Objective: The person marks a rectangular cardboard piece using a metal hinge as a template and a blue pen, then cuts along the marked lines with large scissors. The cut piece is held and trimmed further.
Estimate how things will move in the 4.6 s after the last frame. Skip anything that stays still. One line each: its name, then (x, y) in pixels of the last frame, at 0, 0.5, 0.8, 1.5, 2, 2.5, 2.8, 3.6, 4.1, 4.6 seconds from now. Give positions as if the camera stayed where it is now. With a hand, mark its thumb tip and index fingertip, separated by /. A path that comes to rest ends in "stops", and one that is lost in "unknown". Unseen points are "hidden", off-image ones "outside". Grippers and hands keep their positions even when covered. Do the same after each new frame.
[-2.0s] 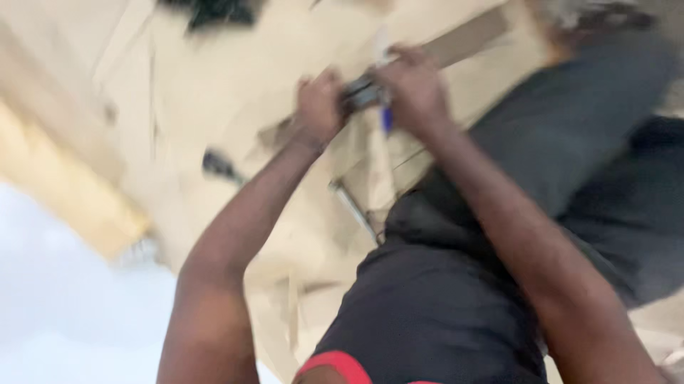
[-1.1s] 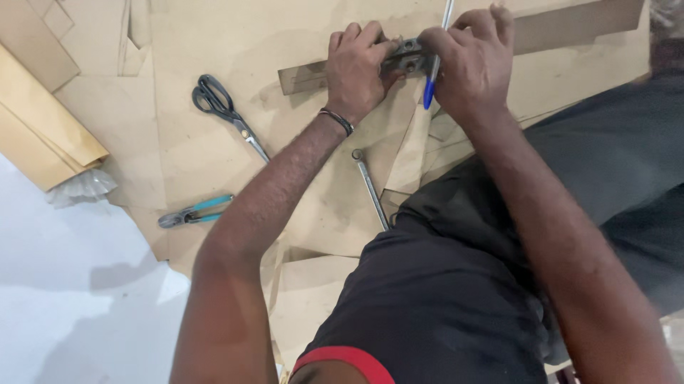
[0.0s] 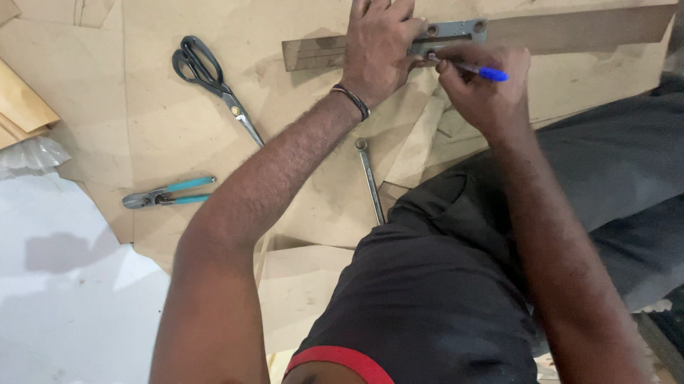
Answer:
grey slotted metal hinge: (436, 41) (424, 42) (413, 47) (401, 52) (406, 53) (386, 48) (382, 51) (396, 51) (380, 47) (366, 43)
blue-capped ballpoint pen: (470, 67) (446, 73) (474, 28) (430, 23) (463, 41) (414, 55) (414, 61) (425, 74) (406, 31) (376, 20)
left hand: (427, 59)/(423, 31) (416, 64)/(410, 34) (406, 59)/(404, 29) (396, 66)/(391, 42) (397, 65)/(395, 38) (375, 67)/(374, 30) (370, 74)/(365, 37) (433, 106)/(406, 56) (443, 103)/(415, 58) (436, 100)/(410, 57)
right hand: (442, 63)/(442, 54) (430, 69)/(424, 59) (442, 39)/(440, 32) (413, 34)/(421, 33) (442, 39)/(434, 24) (418, 55)/(405, 34) (417, 52)/(406, 39) (417, 54)/(412, 43) (375, 38)/(377, 30) (357, 26)/(368, 17)

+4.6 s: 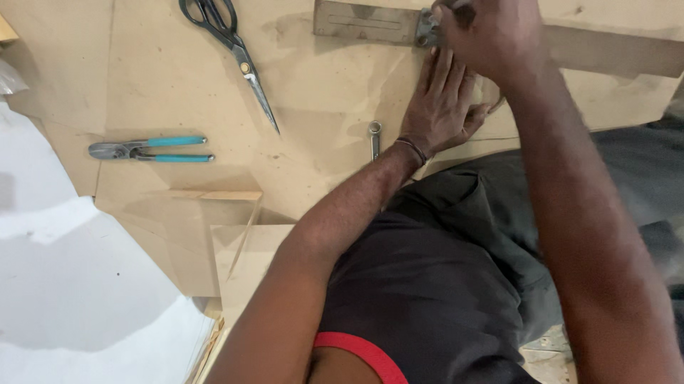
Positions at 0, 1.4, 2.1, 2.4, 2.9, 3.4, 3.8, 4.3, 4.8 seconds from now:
grey slotted metal hinge: (430, 28) (418, 29) (421, 31) (457, 44) (483, 62) (505, 82) (522, 91) (504, 82) (486, 67)
blue-capped ballpoint pen: (457, 5) (444, 35) (442, 50) (606, 96) (613, 163) (653, 167) (619, 161) (523, 94) (558, 102)
left hand: (489, 102)/(472, 52) (477, 109)/(465, 56) (474, 109)/(464, 59) (477, 109)/(461, 48) (499, 120)/(492, 63) (509, 131)/(512, 80) (508, 99)/(515, 95) (492, 93)/(523, 56) (461, 82)/(472, 41)
right hand: (435, 8)/outside (417, 44)/(418, 41) (425, 51)/(422, 39) (573, 83)/(573, 70) (607, 143)/(615, 125) (633, 149)/(627, 136) (603, 147)/(612, 134) (526, 85)/(522, 71) (552, 77)/(540, 72)

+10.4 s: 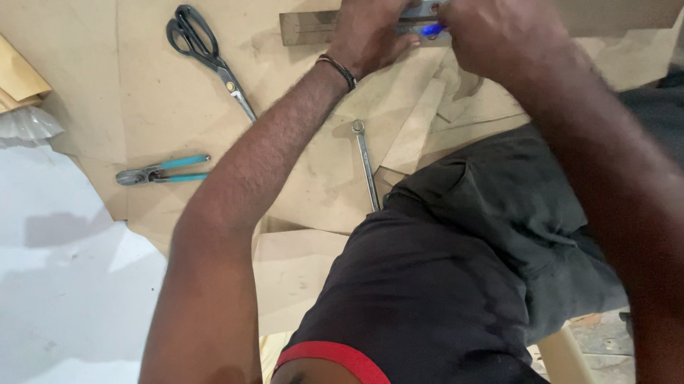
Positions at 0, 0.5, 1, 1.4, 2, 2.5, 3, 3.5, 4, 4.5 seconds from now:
grey slotted metal hinge: hidden (409, 26) (404, 27) (434, 16) (438, 27) (436, 27) (436, 25) (457, 43) (464, 40) (305, 135)
blue-capped ballpoint pen: (436, 27) (412, 0) (433, 11) (457, 41) (521, 48) (473, 22) (597, 61) outside outside (438, 153)
right hand: (467, 36)/(453, 23) (415, 20)/(415, 12) (411, 25)/(408, 16) (442, 45)/(432, 32) (493, 38)/(491, 30) (485, 38)/(469, 21) (465, 14)/(463, 5) outside outside (430, 136)/(432, 122)

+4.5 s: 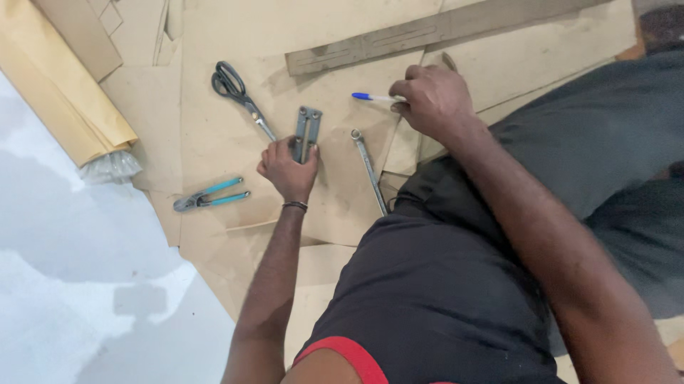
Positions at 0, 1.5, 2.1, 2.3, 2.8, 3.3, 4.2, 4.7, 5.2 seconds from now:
grey slotted metal hinge: (306, 135) hidden hidden hidden (382, 139) stops
blue-capped ballpoint pen: (383, 98) hidden (509, 106) stops
large black-handled scissors: (250, 107) (469, 131) (510, 141) (565, 178) (523, 130) (481, 120) (488, 124) (487, 127) (482, 125)
long marked brown cardboard strip: (433, 30) hidden (499, 42) (500, 37) (535, 11) (588, 40) (588, 52) (562, 62) (546, 68)
left hand: (315, 147)/(294, 139) (534, 123)/(545, 126) (457, 63)/(476, 26) (446, 66)/(452, 21) (480, 39)/outside (507, 66)/(523, 22) (513, 82)/(524, 36) (501, 89)/(508, 46) (494, 96)/(495, 54)
right hand: (395, 106)/(395, 94) (561, 247)/(557, 221) (587, 241)/(568, 215) (670, 276)/(587, 222) (583, 184)/(544, 173) (542, 176)/(513, 163) (536, 185)/(520, 173) (538, 181)/(522, 176) (523, 185)/(521, 174)

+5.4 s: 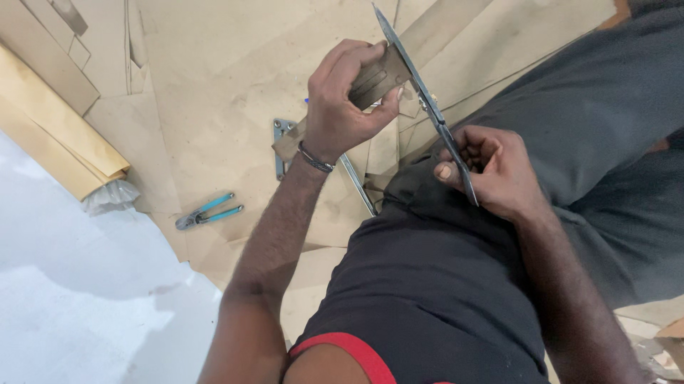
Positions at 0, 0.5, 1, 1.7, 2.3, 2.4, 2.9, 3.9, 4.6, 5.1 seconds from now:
large black-handled scissors: (430, 106) (424, 103) (418, 99) outside (588, 227) (570, 229) (527, 192) (474, 161) (443, 150) (429, 143)
long marked brown cardboard strip: (379, 77) (360, 94) (321, 100) (530, 75) outside (671, 84) (618, 119) (482, 82) (427, 84) (392, 86)
left hand: (394, 89)/(380, 49) (390, 97)/(374, 59) (352, 100)/(339, 57) (503, 87)/(496, 23) (611, 125)/(648, 58) (583, 132)/(620, 62) (530, 149)/(566, 87) (456, 126)/(446, 65) (412, 132)/(390, 83) (397, 128)/(373, 82)
right hand: (437, 171)/(447, 161) (434, 162)/(445, 157) (429, 159)/(437, 154) (593, 173)/(612, 175) (561, 282)/(535, 247) (551, 295)/(520, 253) (512, 291)/(496, 245) (460, 249)/(473, 224) (440, 231)/(455, 209) (434, 218)/(448, 202)

